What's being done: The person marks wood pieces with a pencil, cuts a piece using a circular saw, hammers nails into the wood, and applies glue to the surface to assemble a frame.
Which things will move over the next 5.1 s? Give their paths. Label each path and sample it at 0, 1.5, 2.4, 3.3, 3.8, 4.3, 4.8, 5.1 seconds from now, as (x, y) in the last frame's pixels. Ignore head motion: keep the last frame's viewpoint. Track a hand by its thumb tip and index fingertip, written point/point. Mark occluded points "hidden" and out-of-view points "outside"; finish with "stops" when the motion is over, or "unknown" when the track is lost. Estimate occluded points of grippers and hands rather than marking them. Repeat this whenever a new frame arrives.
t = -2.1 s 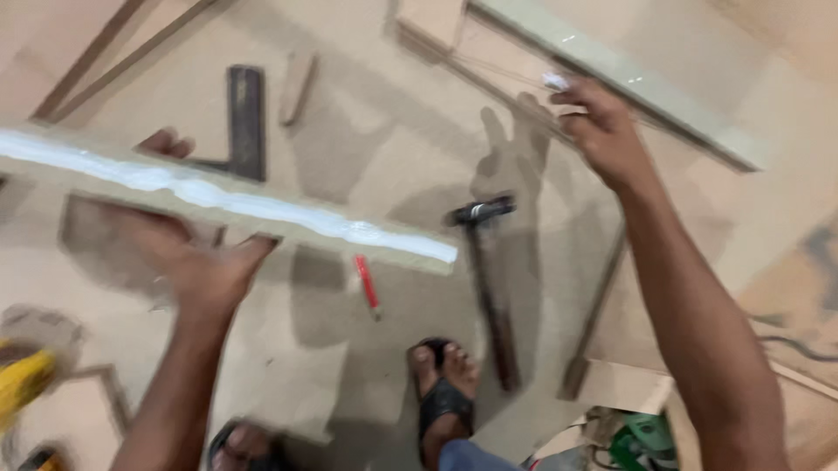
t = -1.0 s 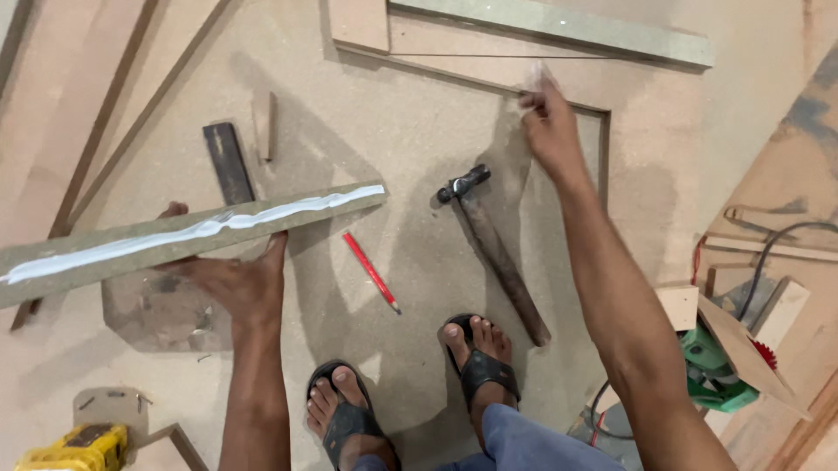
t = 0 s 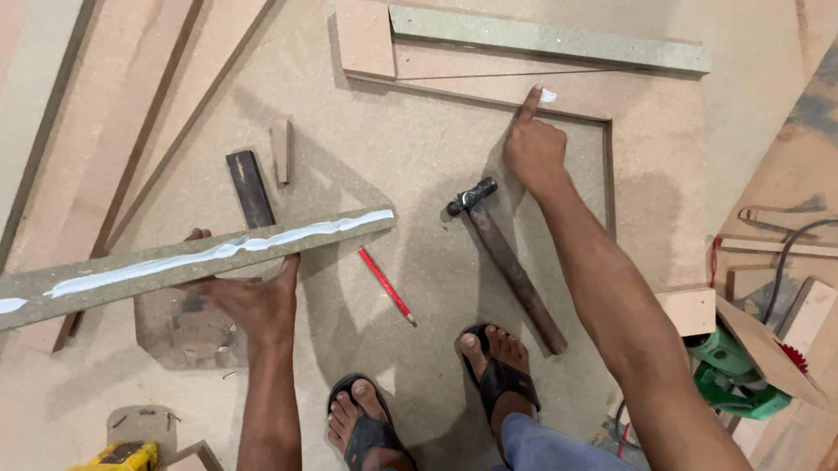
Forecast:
long pale green wood strip with glue and nails: (170, 266) (201, 248) (178, 251) (180, 276) (176, 276) (206, 257) (186, 261) (185, 259)
left hand: (295, 249)/(197, 244) (296, 249)/(185, 268) (312, 235)/(203, 250) (314, 249)/(200, 288) (308, 247)/(199, 284) (301, 243)/(194, 278) (299, 238)/(189, 277) (302, 235)/(188, 270)
right hand: (519, 137)/(548, 88) (584, 136)/(604, 97) (533, 194)/(528, 158) (403, 248)/(392, 199) (403, 256)/(376, 221) (547, 164)/(580, 112) (492, 135)/(520, 82) (463, 137)/(486, 78)

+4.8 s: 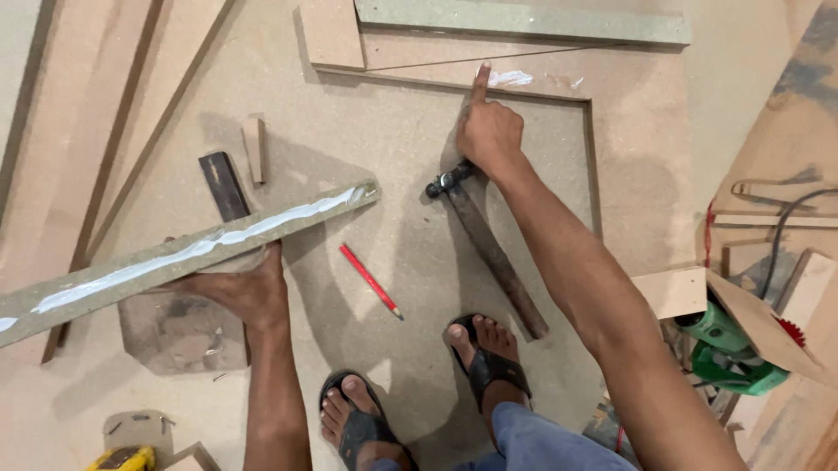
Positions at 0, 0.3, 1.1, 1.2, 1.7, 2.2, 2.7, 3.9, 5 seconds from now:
long pale green wood strip with glue and nails: (157, 264) (157, 262) (173, 252) (172, 246) (140, 223) (568, 206) (666, 297) outside (685, 401)
left hand: (276, 235)/(160, 280) (279, 232)/(159, 274) (277, 233)/(165, 268) (278, 233)/(169, 261) (287, 218)/(148, 238) (587, 266)/(537, 192) (605, 326)/(591, 240) outside (693, 434)/(738, 431)
right hand: (470, 120)/(495, 63) (440, 123)/(460, 60) (545, 123)/(552, 65) (554, 123)/(560, 64) (572, 155)/(581, 133) (677, 418)/(827, 382) outside/(797, 449) outside outside

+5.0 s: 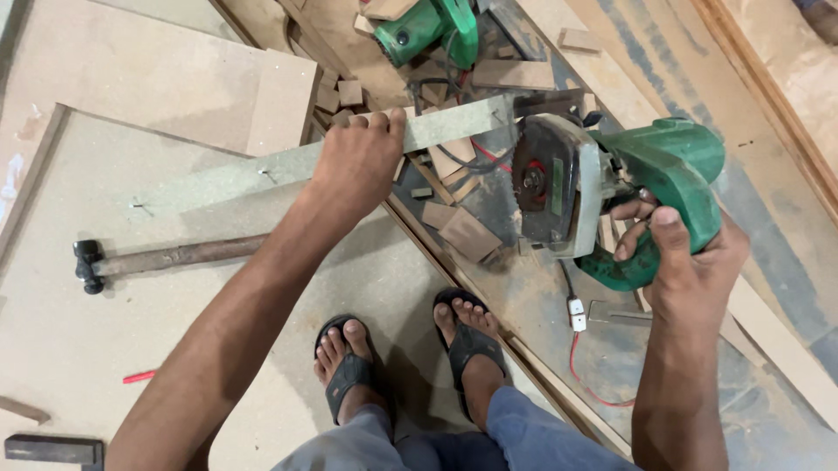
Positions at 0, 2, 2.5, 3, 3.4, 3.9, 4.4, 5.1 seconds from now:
long pale green wood strip with glue and nails: (321, 160) hidden outside outside outside outside (133, 376) (295, 252)
green handheld circular saw: (615, 194) hidden hidden hidden hidden (580, 200) (580, 200) (593, 206)
right hand: (665, 207)/(643, 203) outside outside outside outside outside (332, 169)/(335, 113) (627, 221)/(603, 214)

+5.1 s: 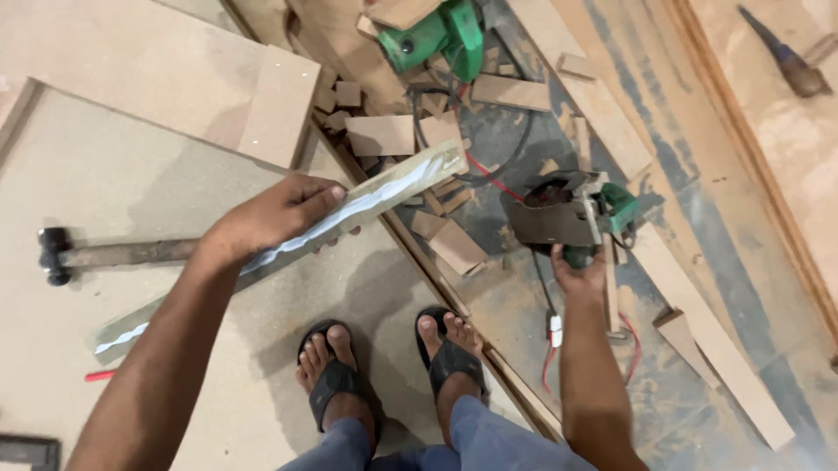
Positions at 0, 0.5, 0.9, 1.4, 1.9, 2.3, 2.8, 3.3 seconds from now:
long pale green wood strip with glue and nails: (281, 249) (295, 238) (278, 243) (315, 224) (310, 237) (321, 241) (328, 256) (215, 293)
green handheld circular saw: (574, 216) (575, 207) (609, 206) (607, 218) (583, 200) (575, 194) (572, 193) (562, 201)
left hand: (345, 191)/(352, 217) (344, 196)/(349, 216) (348, 184)/(357, 208) (387, 169)/(387, 200) (394, 172)/(394, 202) (399, 180)/(398, 212) (410, 197)/(406, 228) (310, 223)/(312, 218)
right hand: (604, 234)/(582, 225) (631, 181)/(630, 185) (627, 234)/(632, 211) (662, 224)/(646, 220) (609, 209)/(609, 207) (609, 201)/(608, 208) (607, 198)/(605, 202) (622, 204)/(607, 209)

